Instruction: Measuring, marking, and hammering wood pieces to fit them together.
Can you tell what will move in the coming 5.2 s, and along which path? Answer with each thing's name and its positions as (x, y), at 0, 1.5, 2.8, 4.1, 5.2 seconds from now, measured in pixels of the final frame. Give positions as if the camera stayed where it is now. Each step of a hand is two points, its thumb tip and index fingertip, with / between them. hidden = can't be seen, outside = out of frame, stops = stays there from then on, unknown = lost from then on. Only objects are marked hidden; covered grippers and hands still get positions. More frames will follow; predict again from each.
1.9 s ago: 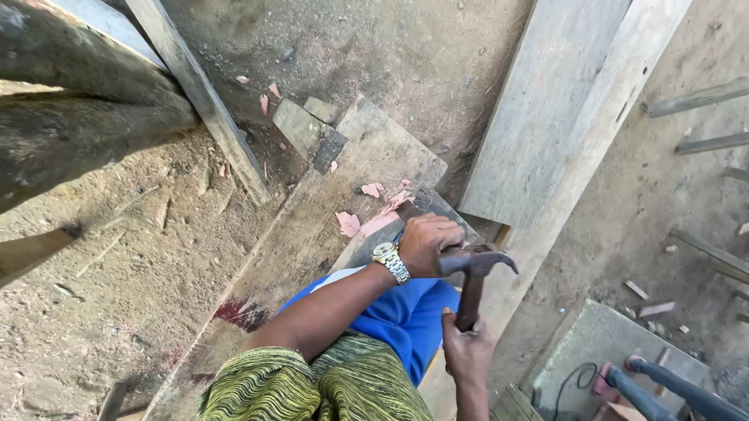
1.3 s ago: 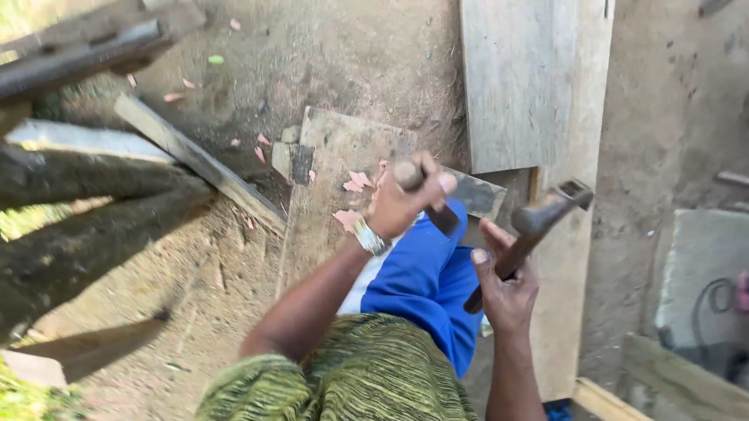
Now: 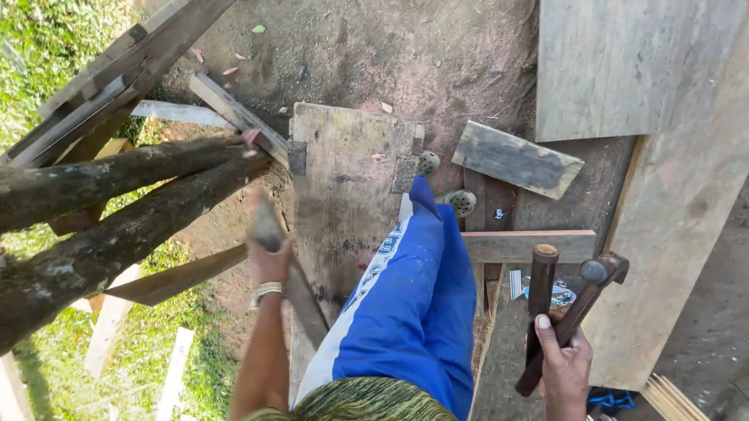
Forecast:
claw hammer with dark handle: (582, 306) (573, 283) (452, 262) (443, 300) (445, 292)
chisel with wooden handle: (540, 298) (532, 274) (362, 226) (386, 209) (383, 201)
long wood batten with a notched pink end: (289, 275) (360, 211) stops
left hand: (293, 238)/(251, 230) (381, 219)/(346, 194) (388, 250)/(392, 219) (410, 228)/(393, 217) (410, 218)/(395, 210)
right hand: (541, 320)/(544, 316) (536, 300)/(537, 298) (409, 278)/(418, 256) (407, 322)/(423, 312) (413, 320)/(429, 310)

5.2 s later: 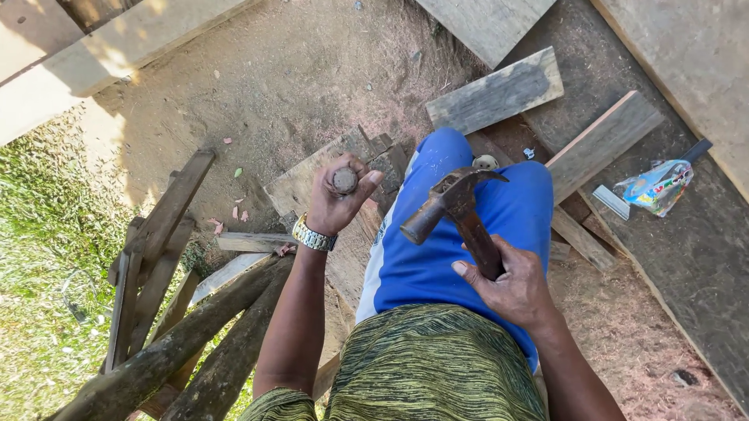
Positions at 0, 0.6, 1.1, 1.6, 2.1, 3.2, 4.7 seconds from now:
claw hammer with dark handle: (466, 218) (458, 218) (424, 217) (380, 219) (365, 241) (390, 198) (361, 217)
left hand: (379, 178)/(362, 183) (385, 181)/(370, 184) (390, 198)/(373, 189) (375, 196)/(372, 179) (368, 202)/(356, 210) (357, 188)/(345, 182) (362, 200)/(348, 206)
right hand: (456, 267)/(468, 248) (451, 268)/(469, 254) (435, 258)/(455, 233) (429, 250)/(440, 226) (427, 257)/(425, 234) (431, 233)/(434, 208) (415, 258)/(409, 221)

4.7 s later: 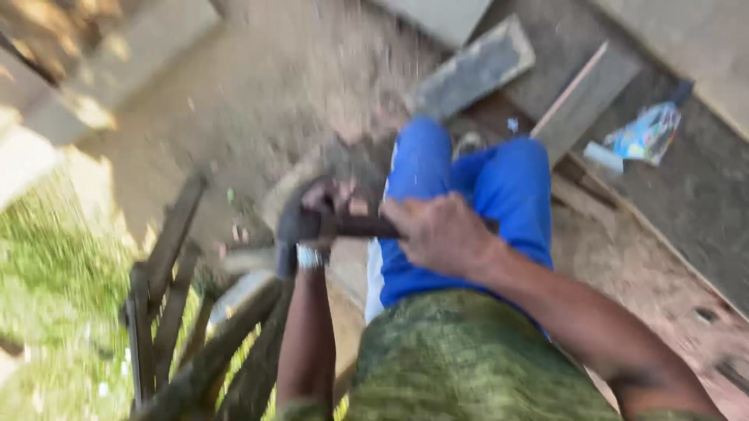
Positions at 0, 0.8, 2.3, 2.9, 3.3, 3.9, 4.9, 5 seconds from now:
claw hammer with dark handle: (345, 226) (385, 189) (383, 202) (355, 203) (312, 215) (325, 235) (320, 217) (326, 212)
left hand: (350, 203)/(338, 211) (357, 194)/(347, 189) (330, 178)/(319, 185) (325, 177)/(314, 185) (326, 185)/(326, 175) (328, 184)/(323, 182) (315, 191)/(315, 191) (298, 189)/(306, 191)
right hand: (406, 256)/(393, 221) (427, 221)/(428, 198) (399, 234)/(404, 216) (372, 229)/(374, 216) (363, 228)/(360, 204) (362, 232)/(349, 212) (376, 224)/(365, 203) (379, 221)/(368, 202)

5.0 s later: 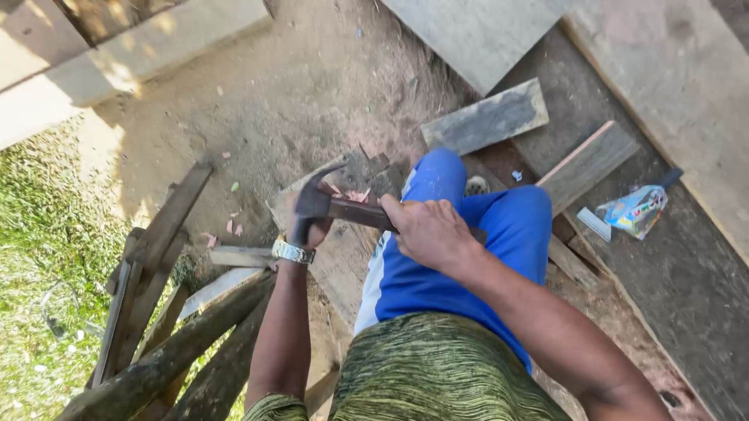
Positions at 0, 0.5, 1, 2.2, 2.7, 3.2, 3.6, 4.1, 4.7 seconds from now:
claw hammer with dark handle: (349, 210) (423, 174) (485, 201) (353, 196) (408, 196) (456, 207) (439, 198) (377, 198) (370, 201)
chisel with wooden handle: hidden (314, 168) (302, 178) (322, 194) (266, 194) (305, 186) (335, 187) hidden hidden
left hand: (317, 188)/(323, 192) (339, 160)/(326, 161) (321, 178)/(312, 175) (333, 192)/(338, 189) (294, 185)/(283, 190) (332, 186)/(319, 187) (370, 189)/(353, 188) (359, 201)/(360, 182) (349, 185)/(344, 178)
right hand: (396, 229)/(390, 209) (426, 209)/(440, 187) (472, 236)/(489, 238) (369, 225)/(381, 214) (409, 230)/(427, 224) (450, 243)/(471, 234) (441, 236)/(460, 222) (415, 236)/(417, 209) (412, 232)/(415, 207)

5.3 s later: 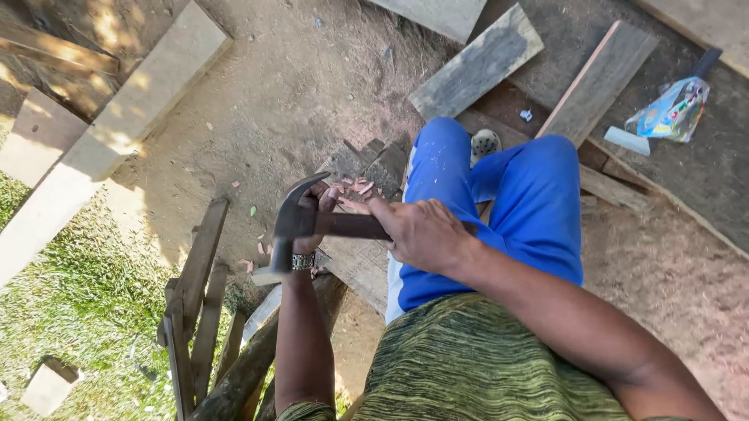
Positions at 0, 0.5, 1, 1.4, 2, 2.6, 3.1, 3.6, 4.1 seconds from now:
claw hammer with dark handle: (337, 225) (338, 241) (346, 236) (407, 206) (531, 222) (547, 266) (597, 274) (548, 217) (594, 188)
chisel with wooden handle: hidden hidden hidden (306, 205) (318, 212) (503, 276) (553, 273) (519, 234) (573, 215)
long wood batten with a notched pink end: (370, 230) (370, 230) (370, 230) (370, 230) (370, 230) (370, 230) (351, 216) (372, 226) (392, 261)
left hand: (331, 190)/(324, 195) (332, 204)/(326, 211) (340, 207)/(334, 211) (329, 190)/(328, 195) (291, 199)/(295, 206) (437, 257)/(424, 224) (389, 234)/(393, 232) (347, 230)/(334, 229) (380, 243)/(352, 251)
right hand: (394, 238)/(376, 209) (394, 243)/(372, 217) (397, 238)/(384, 218) (441, 238)/(447, 217) (499, 261)/(515, 237) (524, 306)/(538, 284) (563, 306)/(574, 297) (533, 250)/(544, 243) (591, 221)/(602, 225)

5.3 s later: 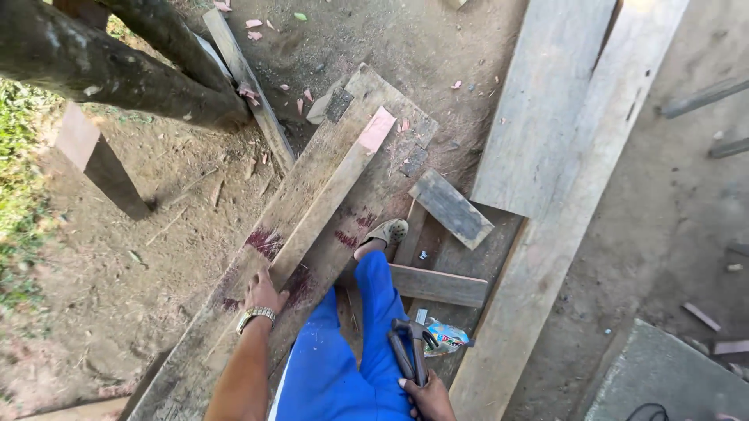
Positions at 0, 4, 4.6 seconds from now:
claw hammer with dark handle: (418, 354) hidden (361, 189)
chisel with wooden handle: (403, 357) hidden (344, 195)
long wood batten with a notched pink end: (322, 210) (430, 236) (430, 236)
brown wood beam with an angled cut end: (103, 167) (101, 143) (139, 148)
left hand: (288, 293)/(262, 264) (146, 217)/(77, 202) (146, 183)/(103, 162)

